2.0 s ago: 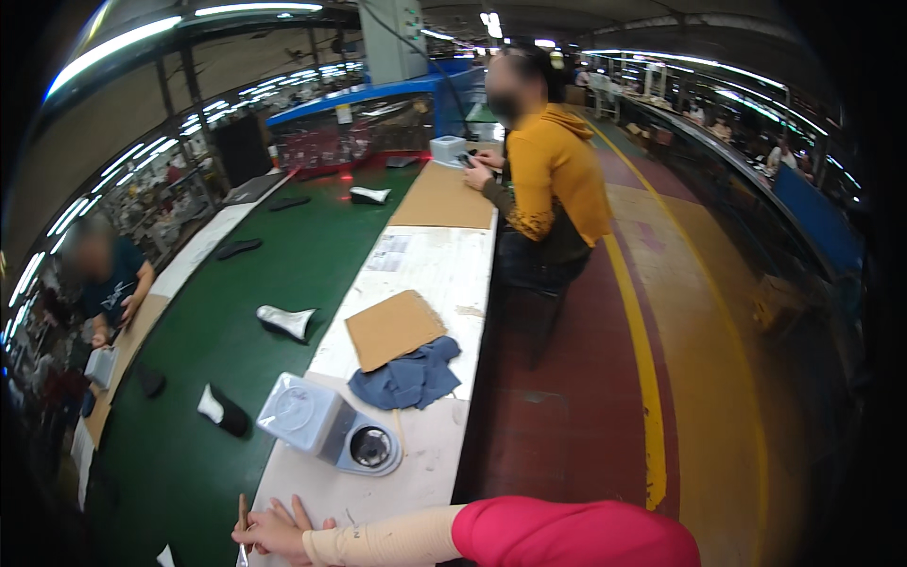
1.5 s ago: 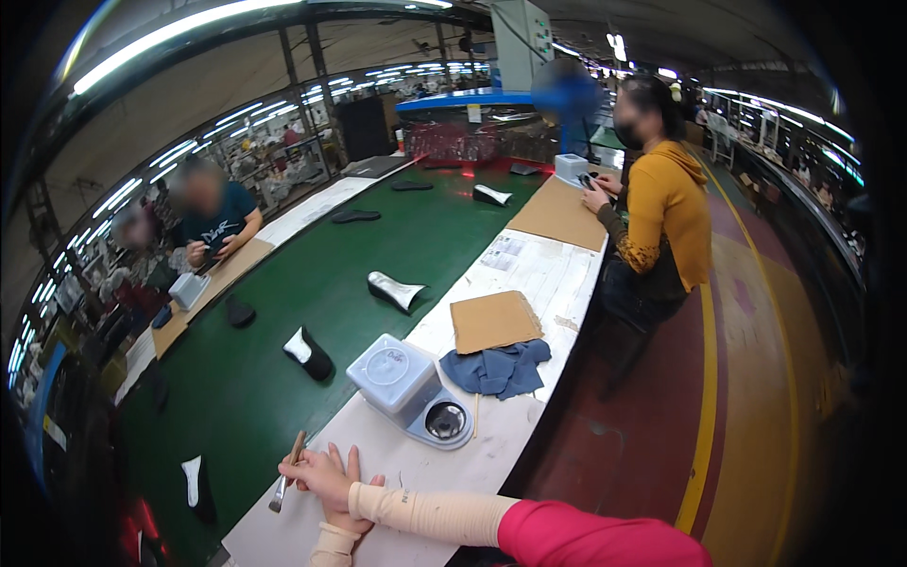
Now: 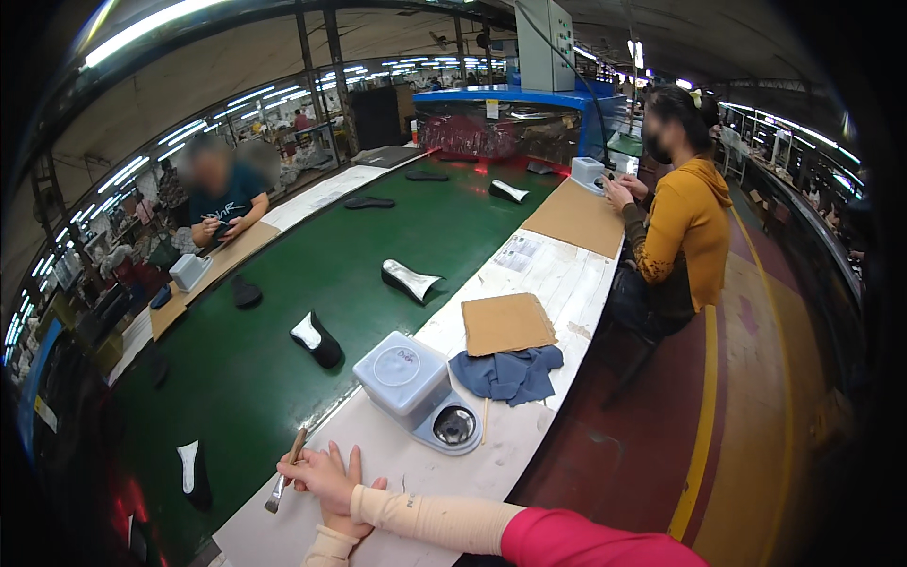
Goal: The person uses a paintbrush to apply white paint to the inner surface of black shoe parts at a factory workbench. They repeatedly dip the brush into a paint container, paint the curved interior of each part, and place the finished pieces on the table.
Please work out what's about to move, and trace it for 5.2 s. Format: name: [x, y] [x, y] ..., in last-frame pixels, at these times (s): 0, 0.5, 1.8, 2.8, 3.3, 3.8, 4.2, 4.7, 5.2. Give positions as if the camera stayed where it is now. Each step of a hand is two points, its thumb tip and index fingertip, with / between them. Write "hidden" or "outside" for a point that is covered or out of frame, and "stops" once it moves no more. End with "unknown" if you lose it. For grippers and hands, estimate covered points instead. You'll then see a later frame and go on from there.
wooden-handled paintbrush: [286, 469] [286, 469] [281, 462] [298, 417] [315, 415] [324, 420] [331, 415] [330, 423] [331, 425]
black wedge shoe heel with white inner face: [193, 472] [193, 472] [193, 472] [193, 472] [193, 472] [193, 472] [193, 472] [193, 472] [215, 454]
right hand: [279, 463]/[280, 464] [277, 462]/[279, 463] [270, 458]/[274, 460] [291, 411]/[296, 412] [304, 413]/[311, 406] [318, 415]/[324, 407] [325, 412]/[331, 405] [325, 418]/[329, 413] [327, 420]/[332, 416]

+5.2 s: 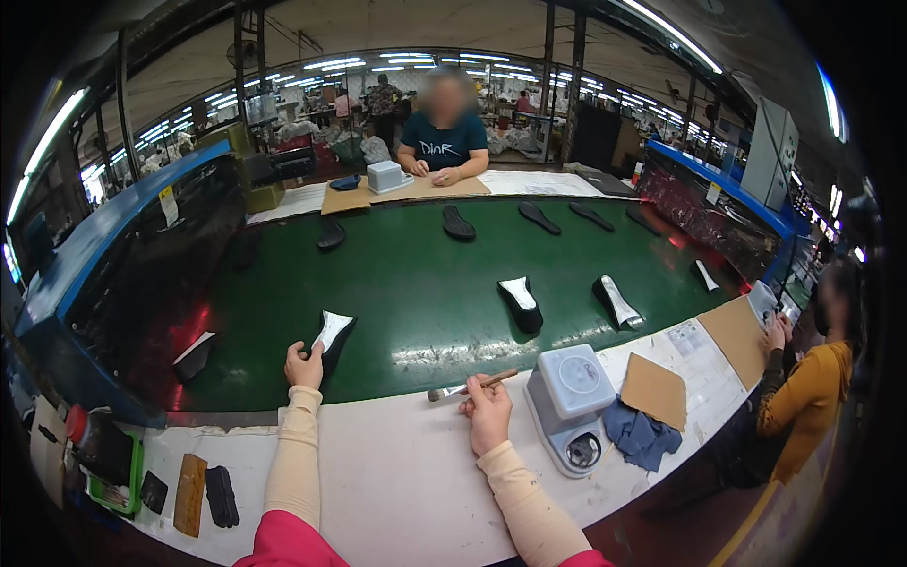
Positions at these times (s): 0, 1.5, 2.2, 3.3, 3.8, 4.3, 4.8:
wooden-handled paintbrush: [472, 386] [620, 416] [614, 427] [639, 426] [614, 423] [618, 448] [591, 533]
black wedge shoe heel with white inner face: [332, 342] [455, 391] [468, 461] [471, 473] [478, 500] [483, 540] [494, 564]
left hand: [318, 344]/[300, 344] [444, 421]/[461, 388] [460, 445]/[487, 449] [469, 457]/[482, 427] [481, 487]/[491, 444] [482, 527]/[487, 478] [499, 555]/[504, 502]
right hand: [472, 379]/[476, 378] [623, 414]/[634, 389] [609, 431]/[622, 410] [638, 426]/[654, 407] [605, 430]/[620, 405] [624, 447]/[629, 425] [560, 540]/[617, 516]

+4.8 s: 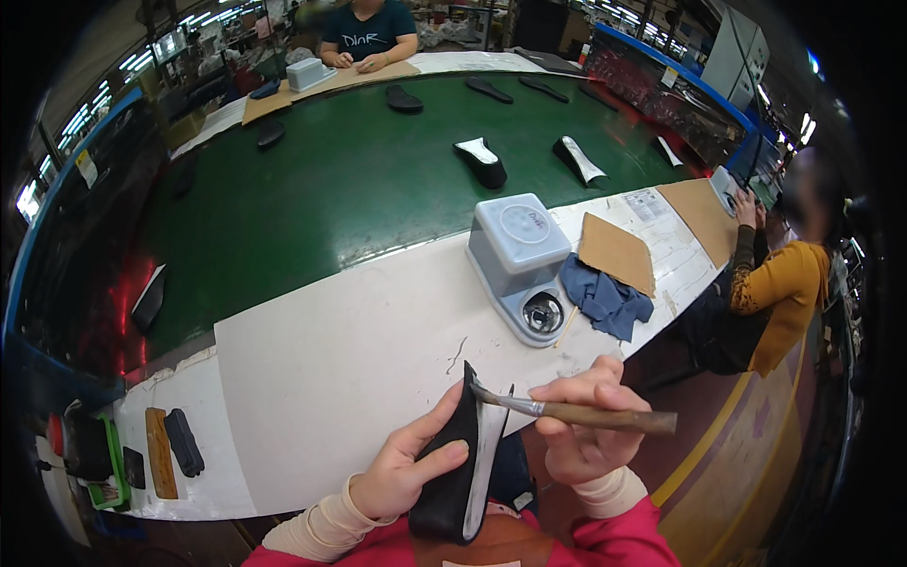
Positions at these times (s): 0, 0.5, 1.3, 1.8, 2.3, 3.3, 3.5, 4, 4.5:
wooden-handled paintbrush: [567, 412] [579, 389] [594, 364] [580, 406] [575, 405] [576, 397] [575, 401] [565, 416] [558, 423]
black wedge shoe heel with white inner face: [462, 461] [453, 484] [469, 498] [456, 465] [456, 461] [454, 458] stops
left hand: [463, 449]/[459, 382] [459, 477]/[469, 409] [464, 506]/[492, 443] [470, 465]/[476, 398] [467, 463]/[474, 396] unknown
right hand: [530, 424]/[597, 386] [569, 405]/[617, 337] [603, 367]/[635, 313] [552, 422]/[628, 376] [537, 421]/[612, 374] [537, 415]/[610, 360] [536, 420]/[606, 365] [519, 433]/[591, 387] [511, 439]/[579, 397]

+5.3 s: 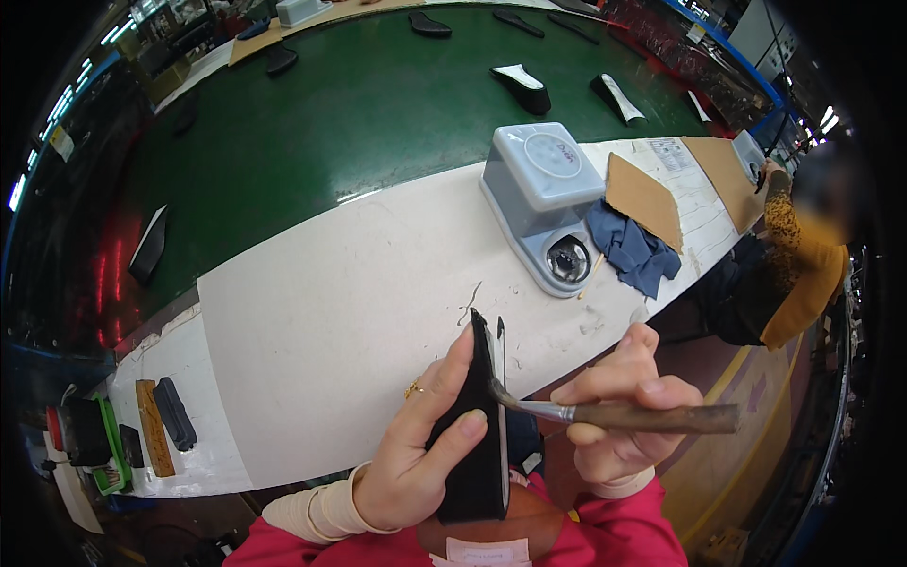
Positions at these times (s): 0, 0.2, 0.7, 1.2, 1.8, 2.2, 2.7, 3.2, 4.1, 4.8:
wooden-handled paintbrush: [607, 415] [605, 417] [648, 249] [603, 229] [592, 310] [629, 330] [620, 368] [610, 374] [604, 388] [601, 406]
black wedge shoe heel with white inner face: [475, 422] [475, 420] [453, 399] [441, 387] [473, 402] [478, 421] [468, 418] [462, 412] [457, 402] [450, 394]
left hand: [476, 423]/[465, 336] [475, 419]/[464, 332] [446, 387]/[442, 327] [426, 369]/[445, 342] [460, 397]/[472, 340] [467, 424]/[491, 370] [463, 422]/[479, 362] [457, 414]/[464, 353] [448, 408]/[451, 343] unknown
right hand: [542, 423]/[639, 389] [543, 428]/[632, 393] [642, 250]/[668, 216] [594, 238]/[611, 205] [601, 313]/[603, 249] [617, 344]/[681, 265] [586, 392]/[676, 324] [570, 399]/[656, 327] [563, 415]/[641, 331] [554, 437]/[632, 353]

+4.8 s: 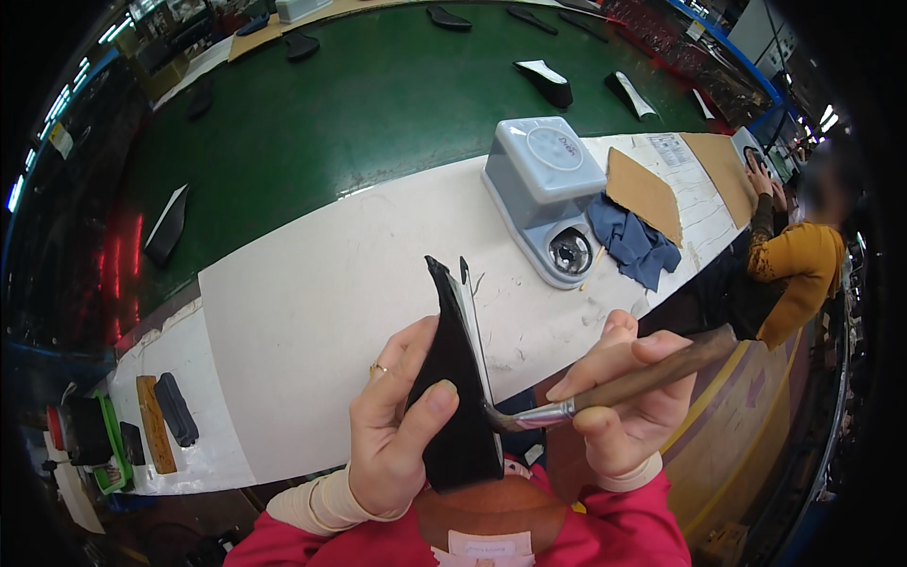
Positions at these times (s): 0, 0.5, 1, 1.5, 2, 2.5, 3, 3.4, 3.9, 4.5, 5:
wooden-handled paintbrush: [607, 393] [603, 409] [598, 424] [596, 433] [598, 385] [598, 408] [597, 420] [596, 440] [562, 375] [564, 390] [656, 292]
black wedge shoe heel with white inner face: [456, 383] [451, 377] [445, 371] [441, 368] [445, 368] [441, 365] [436, 360] [437, 361] [464, 379] [467, 382] [434, 373]
right hand: [560, 424]/[636, 340] [557, 434]/[632, 363] [548, 450]/[622, 387] [548, 456]/[616, 391] [564, 408]/[629, 331] [554, 435]/[625, 364] [553, 440]/[618, 386] [538, 469]/[614, 414] [553, 401]/[565, 314] [525, 402]/[577, 406] [659, 296]/[679, 266]

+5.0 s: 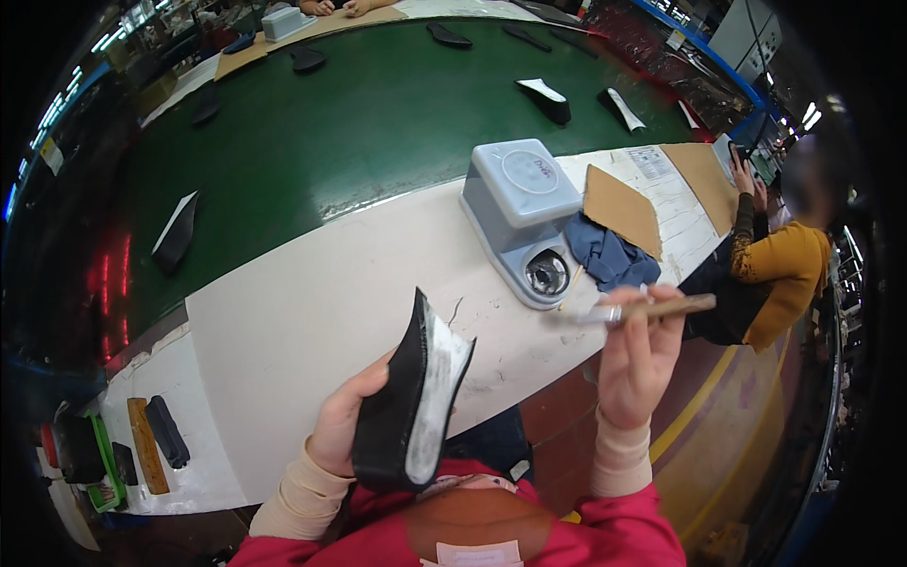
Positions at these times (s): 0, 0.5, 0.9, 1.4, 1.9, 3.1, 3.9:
wooden-handled paintbrush: [631, 312] [591, 248] [585, 248] [549, 359] [572, 362] [600, 408] [602, 431]
black wedge shoe heel with white inner face: [414, 397] [379, 354] [391, 364] [418, 360] [411, 365] [408, 385] [406, 385]
left hand: [383, 372]/[428, 348] [385, 430]/[340, 327] [398, 413]/[357, 340] [457, 413]/[384, 381] [465, 431]/[393, 412] [461, 435]/[387, 396] [446, 426]/[382, 371]
right hand: [633, 316]/[654, 284] [585, 249]/[604, 221] [583, 247]/[593, 224] [574, 341]/[569, 292] [586, 357]/[613, 299] [587, 426]/[652, 341] [560, 459]/[664, 387]

